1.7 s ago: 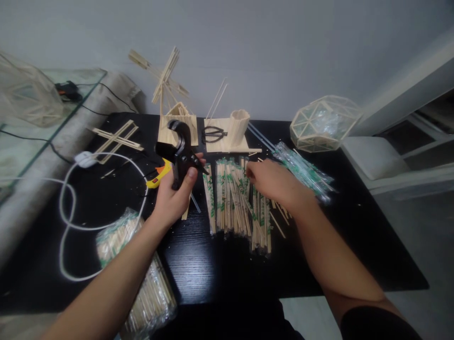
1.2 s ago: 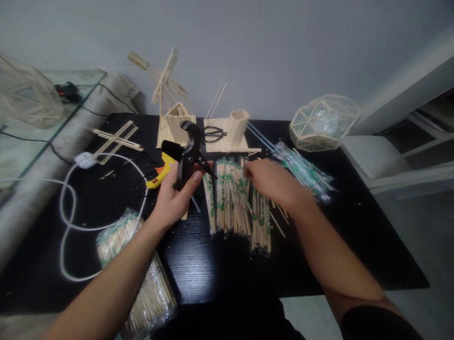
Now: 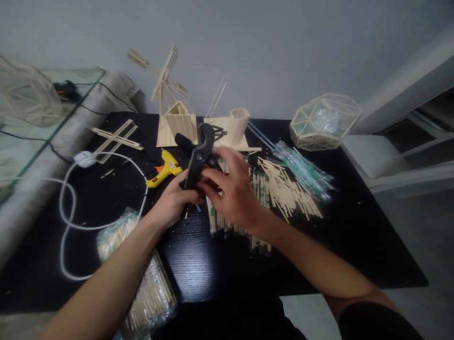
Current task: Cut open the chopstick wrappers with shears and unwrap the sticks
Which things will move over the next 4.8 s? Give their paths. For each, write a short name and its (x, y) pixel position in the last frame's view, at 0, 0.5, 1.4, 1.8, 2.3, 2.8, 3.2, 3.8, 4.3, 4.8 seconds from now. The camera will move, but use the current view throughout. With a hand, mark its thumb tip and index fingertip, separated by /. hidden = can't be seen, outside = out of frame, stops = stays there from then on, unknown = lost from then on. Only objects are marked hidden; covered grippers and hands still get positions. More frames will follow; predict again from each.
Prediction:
black shears: (199, 157) (197, 156) (190, 156) (191, 156) (202, 159) (211, 165) (214, 169) (214, 176) stops
left hand: (202, 199)/(203, 182) (202, 196)/(205, 173) (205, 173)/(196, 190) (204, 173)/(196, 191) (207, 177)/(196, 188) (203, 178)/(200, 172) (205, 182)/(202, 176) (207, 186)/(205, 181) (209, 187)/(203, 187) (211, 187)/(202, 187)
right hand: (204, 179)/(198, 173) (210, 176)/(204, 177) (247, 175)/(249, 178) (251, 165)/(248, 165) (252, 171)/(245, 173) (241, 152)/(235, 149) (236, 155)/(232, 161) (236, 160)/(224, 170) (235, 163)/(227, 171) (236, 164)/(228, 171)

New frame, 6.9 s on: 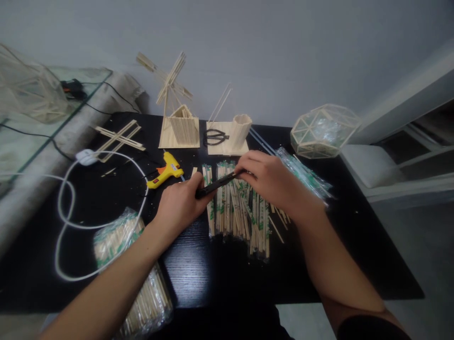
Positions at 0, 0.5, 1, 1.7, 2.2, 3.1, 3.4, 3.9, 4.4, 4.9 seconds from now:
black shears: (219, 183) (220, 184) (222, 185) (223, 186) (222, 186) (220, 183) (219, 183) (217, 179) (214, 175) (215, 172)
left hand: (212, 191)/(199, 191) (214, 194)/(201, 197) (213, 195)/(203, 197) (218, 195)/(204, 199) (216, 196)/(205, 198) (215, 192)/(210, 185) (215, 192)/(210, 182) (212, 189)/(211, 175) (211, 187)/(213, 166) (210, 186)/(212, 161)
right hand: (240, 172)/(235, 177) (239, 173)/(234, 179) (239, 174)/(235, 179) (242, 174)/(236, 180) (241, 174)/(236, 181) (247, 173)/(236, 178) (246, 172)/(234, 182) (239, 168)/(227, 174) (237, 168)/(224, 172) (239, 165)/(226, 168)

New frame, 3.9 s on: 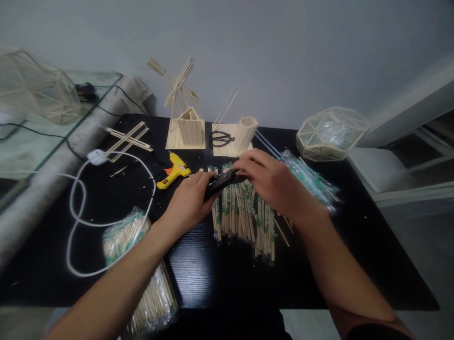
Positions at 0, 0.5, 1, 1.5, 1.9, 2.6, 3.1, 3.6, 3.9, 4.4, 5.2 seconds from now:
black shears: (223, 180) (220, 176) (222, 174) (222, 174) (215, 168) (219, 171) (218, 172) stops
left hand: (218, 190)/(217, 176) (217, 188)/(220, 168) (216, 188)/(219, 163) (221, 189)/(223, 170) (210, 182)/(210, 161) (212, 184)/(211, 170) (212, 185)/(209, 174) (210, 184)/(207, 176) (209, 184)/(205, 179) (211, 185)/(203, 189) (216, 185)/(211, 187)
right hand: (247, 170)/(234, 176) (245, 170)/(232, 174) (248, 167)/(235, 170) (242, 172)/(229, 168) (228, 162)/(227, 171) (234, 164)/(239, 168) (236, 162)/(242, 162) (239, 158)/(237, 157) (240, 156)/(237, 156) stops

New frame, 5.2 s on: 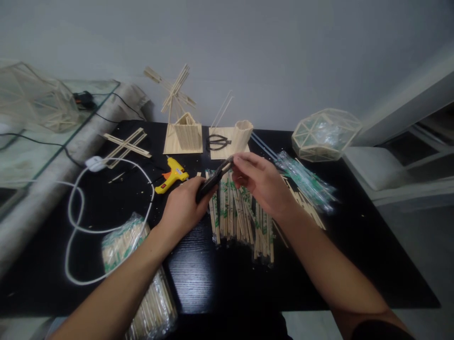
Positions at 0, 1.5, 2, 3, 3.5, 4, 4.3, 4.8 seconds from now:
left hand: (213, 189)/(208, 190) (203, 187)/(204, 164) (201, 189)/(203, 165) (207, 190)/(208, 167) (209, 190)/(210, 165) (209, 190)/(210, 166) (207, 188)/(208, 165) (203, 189)/(206, 162)
right hand: (234, 158)/(232, 161) (231, 160)/(231, 169) (230, 164)/(235, 165) (230, 171)/(226, 158) (234, 168)/(224, 155) (236, 166)/(224, 154) (232, 162)/(226, 153) (223, 168)/(231, 177)

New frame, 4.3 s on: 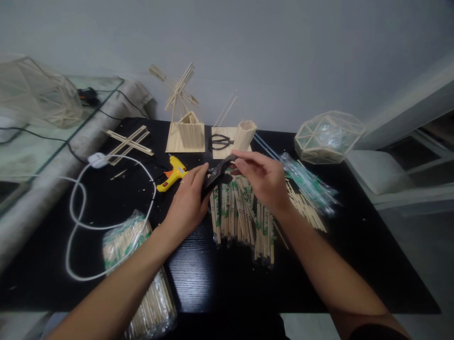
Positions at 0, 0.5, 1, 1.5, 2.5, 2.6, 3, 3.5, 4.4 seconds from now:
left hand: (209, 187)/(211, 164) (205, 188)/(209, 161) (206, 187)/(210, 171) (208, 187)/(208, 176) (209, 187)/(208, 172) (207, 186)/(208, 170) (205, 186)/(206, 168) (203, 188)/(207, 167) (206, 187)/(208, 171)
right hand: (236, 162)/(230, 153) (227, 168)/(234, 177) (239, 166)/(241, 169) (240, 162)/(238, 160) (237, 160)/(237, 161) (237, 160)/(235, 162) (237, 160)/(238, 165) (234, 166)/(236, 162) (233, 168)/(237, 164)

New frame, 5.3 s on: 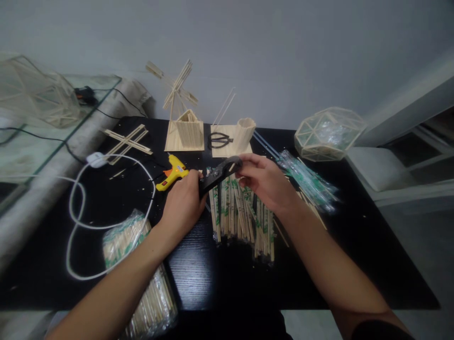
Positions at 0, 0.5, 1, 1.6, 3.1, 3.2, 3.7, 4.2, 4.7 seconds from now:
short wooden stick piece: (231, 167) (231, 166) (231, 165) (229, 164) (240, 160) (240, 159) (235, 162) (238, 158) (240, 163)
left hand: (204, 187)/(202, 182) (204, 188)/(203, 184) (208, 186)/(205, 177) (209, 186)/(209, 171) (209, 191)/(215, 168) (209, 190)/(214, 168) (208, 187)/(211, 168) (207, 185)/(209, 169) (211, 182)/(206, 182)
right hand: (235, 170)/(237, 162) (235, 169)/(237, 162) (232, 169)/(237, 161) (237, 167)/(229, 158) (248, 156)/(243, 156) (249, 154)/(242, 153) (237, 162)/(238, 157) (244, 157)/(245, 157) (240, 162)/(243, 160)

